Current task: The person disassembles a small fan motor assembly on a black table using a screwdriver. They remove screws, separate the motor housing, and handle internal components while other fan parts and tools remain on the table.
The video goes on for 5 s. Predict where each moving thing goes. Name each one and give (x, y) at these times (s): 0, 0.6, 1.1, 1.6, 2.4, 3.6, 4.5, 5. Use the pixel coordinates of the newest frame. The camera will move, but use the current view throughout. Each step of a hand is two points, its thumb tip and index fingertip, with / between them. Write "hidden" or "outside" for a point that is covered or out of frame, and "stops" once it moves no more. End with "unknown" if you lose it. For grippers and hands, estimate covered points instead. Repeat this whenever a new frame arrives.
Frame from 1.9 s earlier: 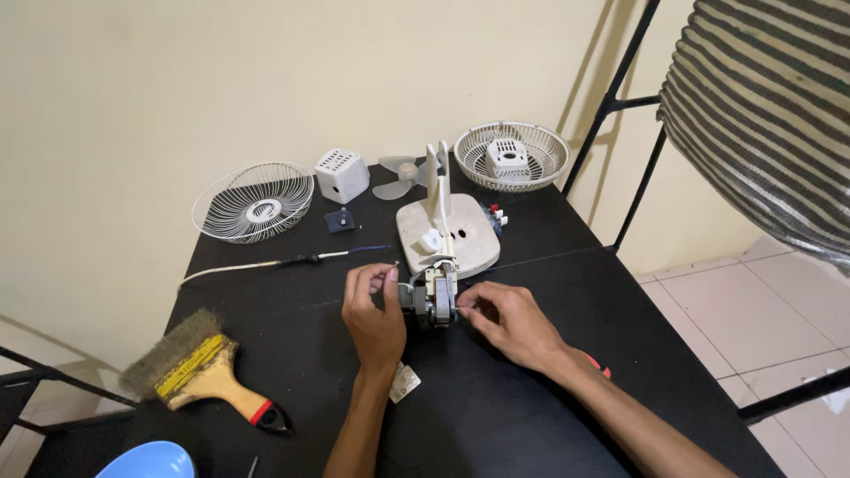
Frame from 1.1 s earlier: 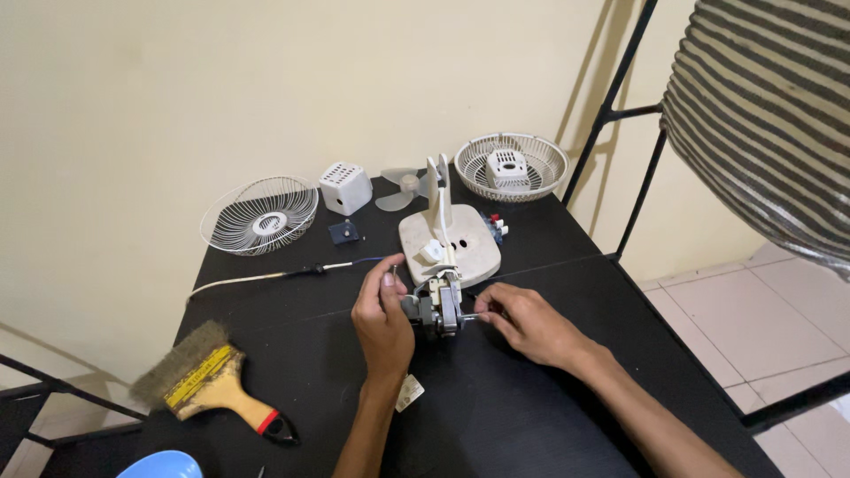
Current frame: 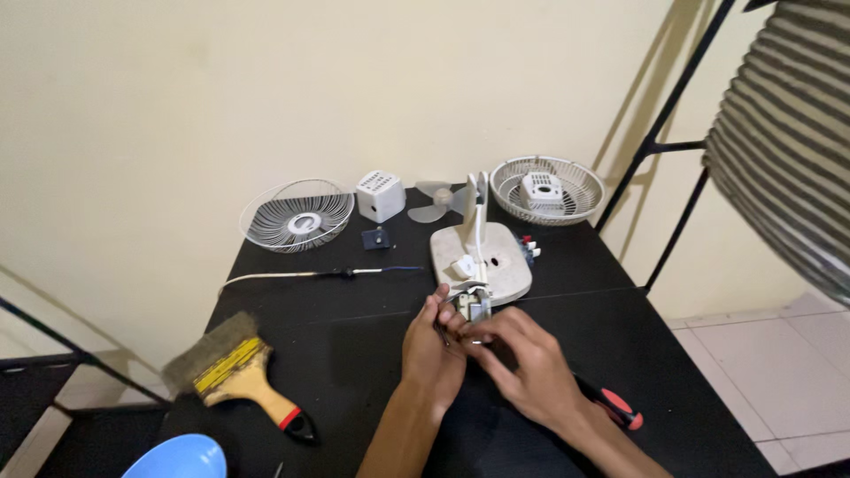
left hand: (427, 294)/(447, 287) (381, 315)/(393, 342) (261, 366)/(279, 402) (231, 437)/(226, 474) (240, 432)/(215, 421) (456, 351)/(451, 306) stops
right hand: (473, 351)/(474, 332) (484, 355)/(486, 348) (436, 367)/(434, 364) (402, 387)/(403, 382) (405, 383)/(414, 379) (469, 355)/(462, 308) (478, 351)/(469, 311) (478, 353)/(471, 314)

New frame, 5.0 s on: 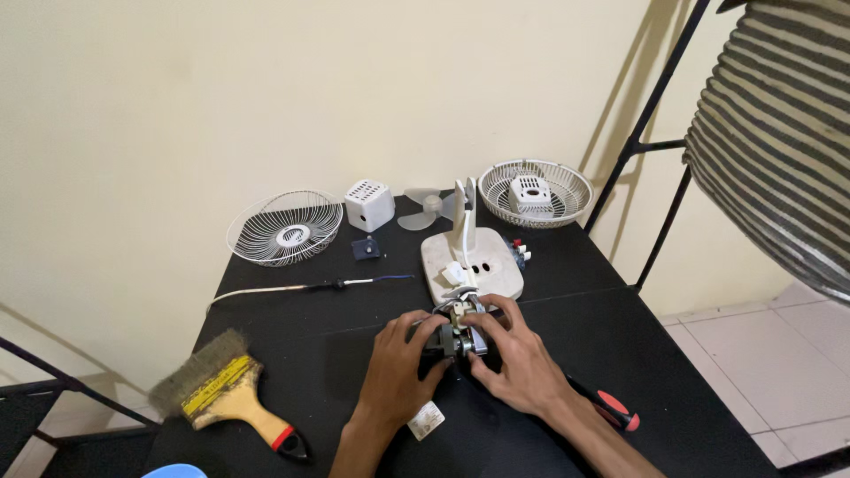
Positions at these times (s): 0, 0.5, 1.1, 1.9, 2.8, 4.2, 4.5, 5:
dark gray motor gearbox housing: (441, 339) (442, 338) (439, 338) (435, 334) (436, 336) (420, 341) stops
left hand: (447, 365)/(443, 320) (450, 367)/(445, 322) (428, 343)/(436, 319) (422, 342)/(432, 315) (420, 340)/(434, 314) (408, 349)/(421, 329) (425, 335)/(415, 306) (442, 347)/(418, 315)

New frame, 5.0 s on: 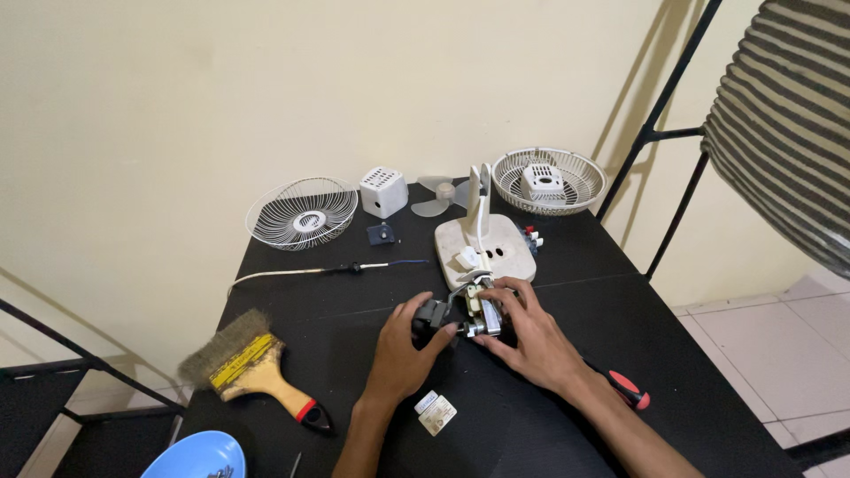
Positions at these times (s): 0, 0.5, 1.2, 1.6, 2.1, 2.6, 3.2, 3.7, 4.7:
motor stator with yellow coil: (485, 311) (484, 309) (494, 304) (499, 300) (500, 300) (497, 305) (502, 306) (500, 307) (502, 299)
dark gray motor gearbox housing: (433, 319) (443, 319) (455, 320) (462, 320) (458, 323) stops
small gray bearing bracket: hidden hidden hidden hidden hidden (397, 291) (411, 246) (408, 230) (413, 232)
metal rotor with shaft: (471, 329) (475, 326) (480, 325) (485, 320) (491, 318) (489, 322) (495, 326) (493, 328) (495, 320)
left hand: (453, 328)/(428, 298) (474, 350)/(465, 306) (476, 340)/(473, 309) (473, 331)/(470, 308) (451, 319)/(446, 302) (399, 297)/(390, 290) (413, 251)/(404, 243) (404, 239)/(394, 226) (439, 269)/(433, 253)
right hand: (479, 344)/(481, 291) (484, 342)/(475, 303) (493, 326)/(487, 298) (501, 322)/(492, 294) (507, 322)/(495, 293) (502, 326)/(492, 298) (506, 331)/(488, 302) (506, 331)/(487, 304) (506, 320)/(494, 265)

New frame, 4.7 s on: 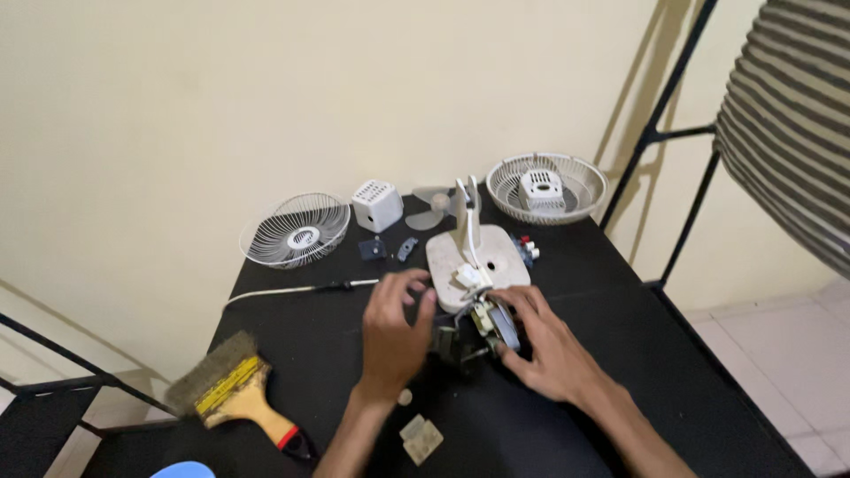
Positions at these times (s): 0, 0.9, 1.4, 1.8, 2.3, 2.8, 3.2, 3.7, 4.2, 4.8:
metal rotor with shaft: (490, 348) (501, 350) (501, 353) (500, 352) (495, 357) (486, 359) (432, 353) (355, 320) (330, 288) (339, 276)
left hand: (430, 296)/(424, 279) (479, 367)/(473, 345) (477, 364)/(470, 352) (476, 362)/(469, 354) (477, 368)/(472, 358) (477, 367)/(468, 357) (418, 333)/(413, 341) (329, 320)/(348, 328) (334, 298)/(344, 302) (339, 280)/(342, 290)
right hand: (502, 348)/(488, 290) (504, 357)/(523, 322) (513, 348)/(528, 326) (514, 343)/(525, 330) (519, 340)/(526, 341) (514, 339)/(521, 332) (517, 333)/(526, 329) (516, 336)/(526, 331) (515, 340)/(527, 330) (498, 352)/(515, 339)

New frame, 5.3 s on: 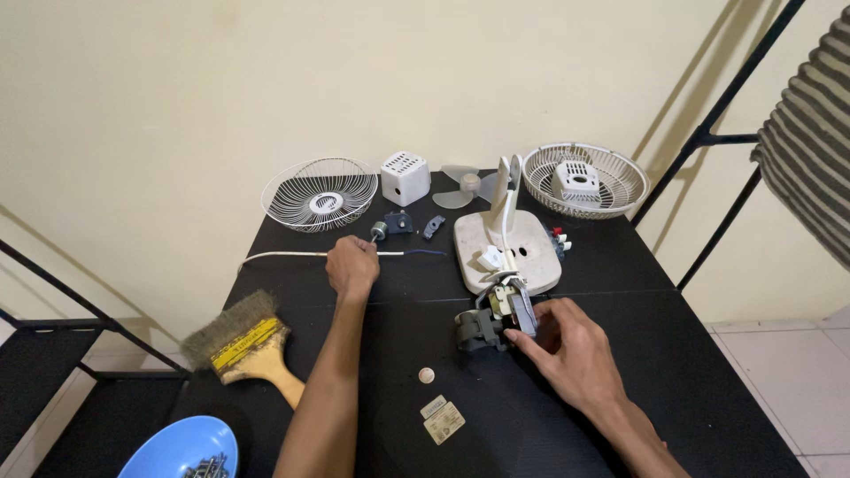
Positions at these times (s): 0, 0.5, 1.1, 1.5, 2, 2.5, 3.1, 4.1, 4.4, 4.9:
motor stator with yellow coil: (514, 309) (512, 309) (518, 307) (519, 306) (517, 307) (518, 306) (527, 304) (538, 305) stops
white power cord with blue tip: (329, 254) (329, 254) (329, 254) (340, 252) (355, 284) (349, 270) stops
left hand: (373, 245)/(367, 251) (367, 237)/(351, 239) (368, 240)/(366, 239) (362, 246)/(349, 252) (353, 284)/(344, 269) (435, 301)/(422, 278) (463, 328)/(473, 303) (473, 341)/(480, 302) stops
right hand: (513, 337)/(537, 323) (507, 334)/(533, 318) (512, 334)/(537, 323) (511, 332)/(536, 321) (512, 334)/(536, 323) (511, 331)/(539, 319) (532, 335)/(547, 316) (560, 322)/(565, 299) (562, 322)/(564, 293) (524, 346)/(570, 289)

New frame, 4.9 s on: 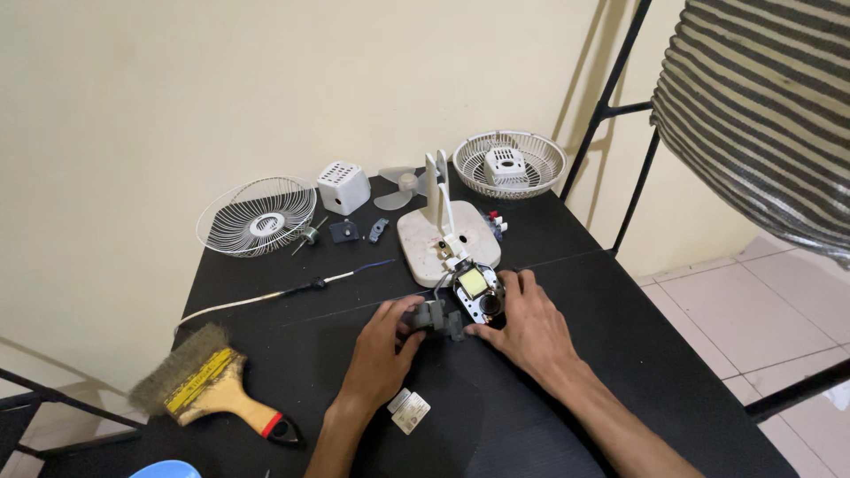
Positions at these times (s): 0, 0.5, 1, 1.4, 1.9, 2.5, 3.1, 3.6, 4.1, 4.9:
red and black screwdriver: (572, 372) (572, 372) (572, 372) (572, 372) (572, 372) (566, 298) (560, 297) (537, 284) (515, 280) (551, 285)
left hand: (421, 336)/(422, 297) (416, 332)/(423, 295) (429, 330)/(430, 307) (423, 330)/(423, 308) (429, 323)/(411, 301) (462, 330)/(433, 285) (454, 325)/(438, 279) (436, 311)/(437, 282) (438, 302)/(452, 289) (448, 289)/(468, 270)
right hand: (469, 332)/(503, 272) (486, 317)/(512, 277) (478, 328)/(509, 279) (469, 333)/(504, 281) (515, 338)/(557, 290) (543, 321)/(551, 310) (537, 323)/(530, 306) (478, 330)/(516, 306) (477, 324)/(499, 280) (497, 306)/(515, 283)

